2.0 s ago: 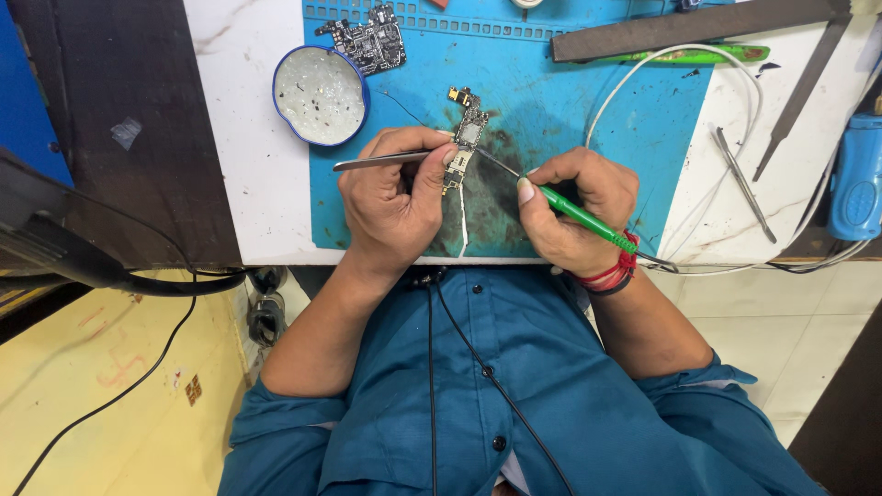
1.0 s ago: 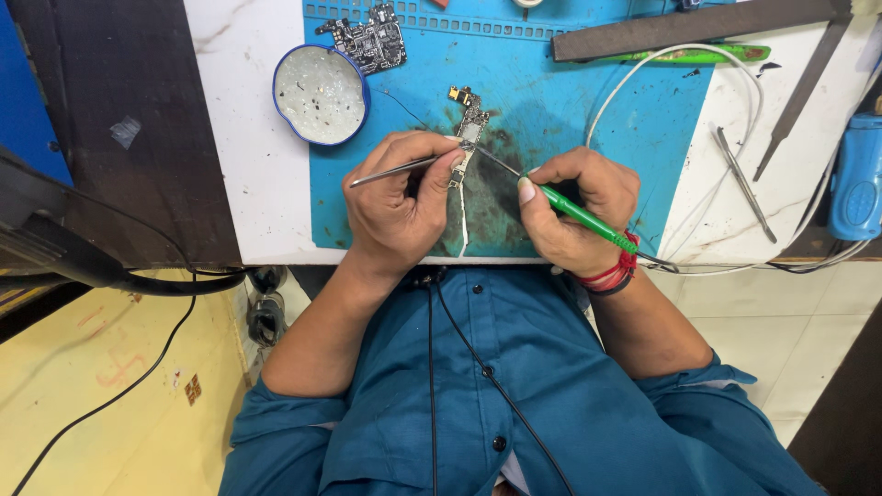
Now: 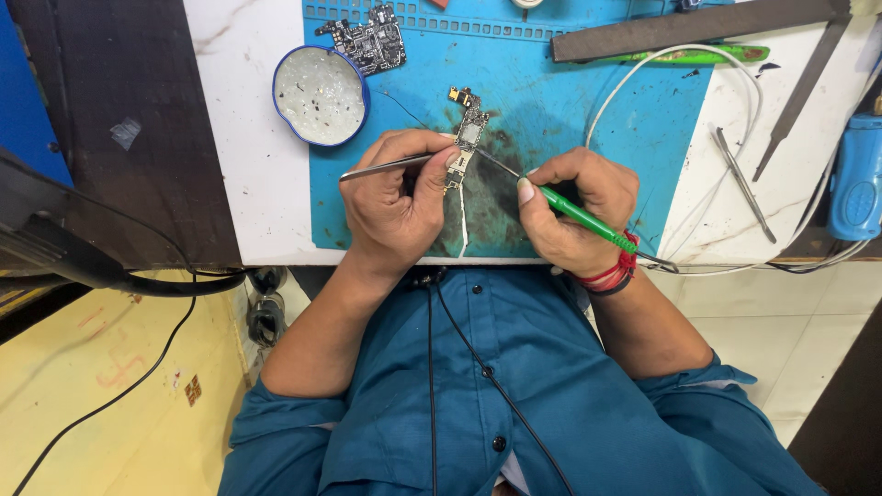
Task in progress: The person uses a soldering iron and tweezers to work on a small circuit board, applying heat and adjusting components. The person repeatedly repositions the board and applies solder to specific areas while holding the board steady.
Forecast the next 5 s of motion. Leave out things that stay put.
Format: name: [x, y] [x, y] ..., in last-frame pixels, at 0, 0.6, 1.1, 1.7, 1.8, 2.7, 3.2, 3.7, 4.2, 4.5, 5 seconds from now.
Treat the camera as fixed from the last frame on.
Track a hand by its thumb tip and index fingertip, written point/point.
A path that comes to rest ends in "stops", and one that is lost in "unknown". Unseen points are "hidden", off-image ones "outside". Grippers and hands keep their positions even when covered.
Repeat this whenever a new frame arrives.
green soldering iron: [561, 204] [562, 201] [563, 201] [563, 199] [563, 199] [583, 188] [586, 189] [580, 255] [575, 295] [604, 227] [594, 202]
metal tweezers: [401, 163] [400, 163] [401, 162] [401, 162] [401, 162] [437, 164] [477, 231] stops
left hand: [454, 144]/[446, 135] [452, 144]/[445, 138] [452, 147]/[445, 138] [452, 145]/[444, 137] [452, 146]/[445, 137] [440, 171]/[397, 127] [439, 276]/[442, 246] [459, 210]/[454, 188] [452, 205]/[450, 186] [437, 222]/[439, 206] [455, 318]/[439, 315]
right hand: [528, 180]/[539, 181] [529, 178]/[542, 178] [530, 176]/[544, 176] [532, 174]/[542, 173] [531, 174]/[542, 172] [551, 158]/[566, 154] [557, 160]/[571, 157] [555, 244]/[562, 227] [547, 283]/[544, 261] [578, 223]/[573, 181] [585, 186]/[587, 153]

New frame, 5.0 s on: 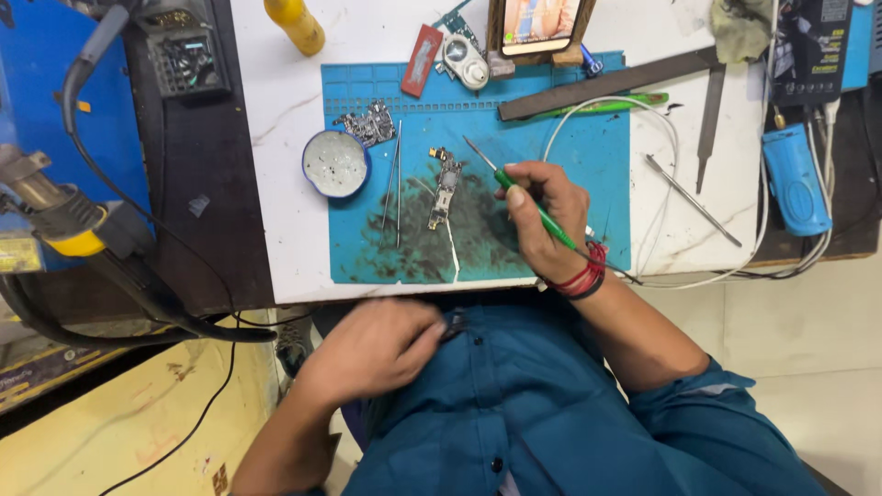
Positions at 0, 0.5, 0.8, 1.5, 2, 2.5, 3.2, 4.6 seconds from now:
green soldering iron: [525, 203] [547, 216] [544, 231] [511, 205] [517, 206] [517, 211] [545, 233] [529, 259]
metal tweezers: [394, 186] [394, 186] [394, 186] [406, 156] [405, 165] [403, 198] [402, 192] [403, 189]
narrow circuit board: [445, 190] [449, 200] [445, 197] [457, 180] [464, 184] [453, 180] [444, 176] [445, 175]
left hand: [435, 322]/[423, 325] [443, 219]/[441, 192] [430, 213]/[443, 191] [420, 190]/[395, 166] [396, 196]/[391, 188] [423, 210]/[415, 195] [439, 210]/[427, 195] [440, 208]/[430, 197]
right hand: [513, 189]/[513, 168] [529, 205]/[534, 192] [527, 221]/[534, 209] [488, 220]/[490, 188] [493, 218]/[494, 187] [499, 217]/[499, 184] [522, 223]/[532, 217] [501, 238]/[512, 236]

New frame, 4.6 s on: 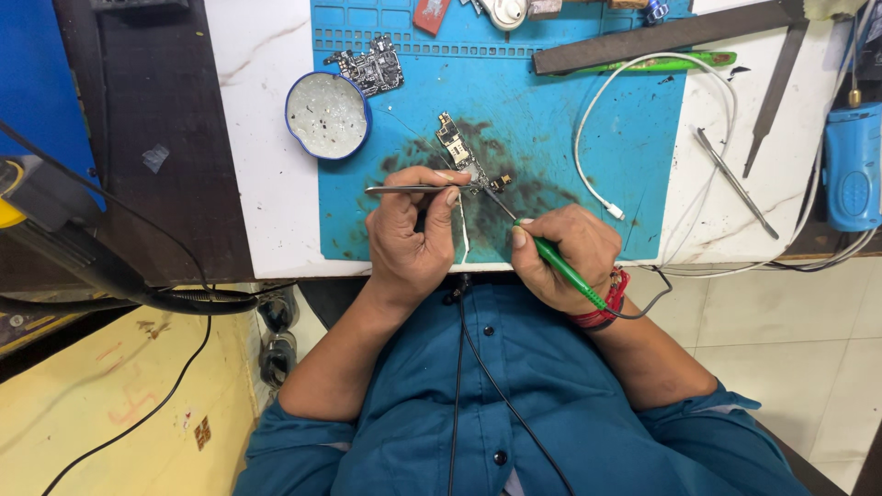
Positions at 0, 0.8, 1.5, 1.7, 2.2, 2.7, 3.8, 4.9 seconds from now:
green soldering iron: [549, 254] [528, 198] [567, 230] [561, 231] [555, 230] stops
narrow circuit board: [464, 156] [460, 159] [448, 171] stops
right hand: [517, 227]/[532, 226] [500, 195]/[500, 166] [537, 209]/[543, 202] [532, 209]/[537, 208] [522, 206]/[530, 204] stops

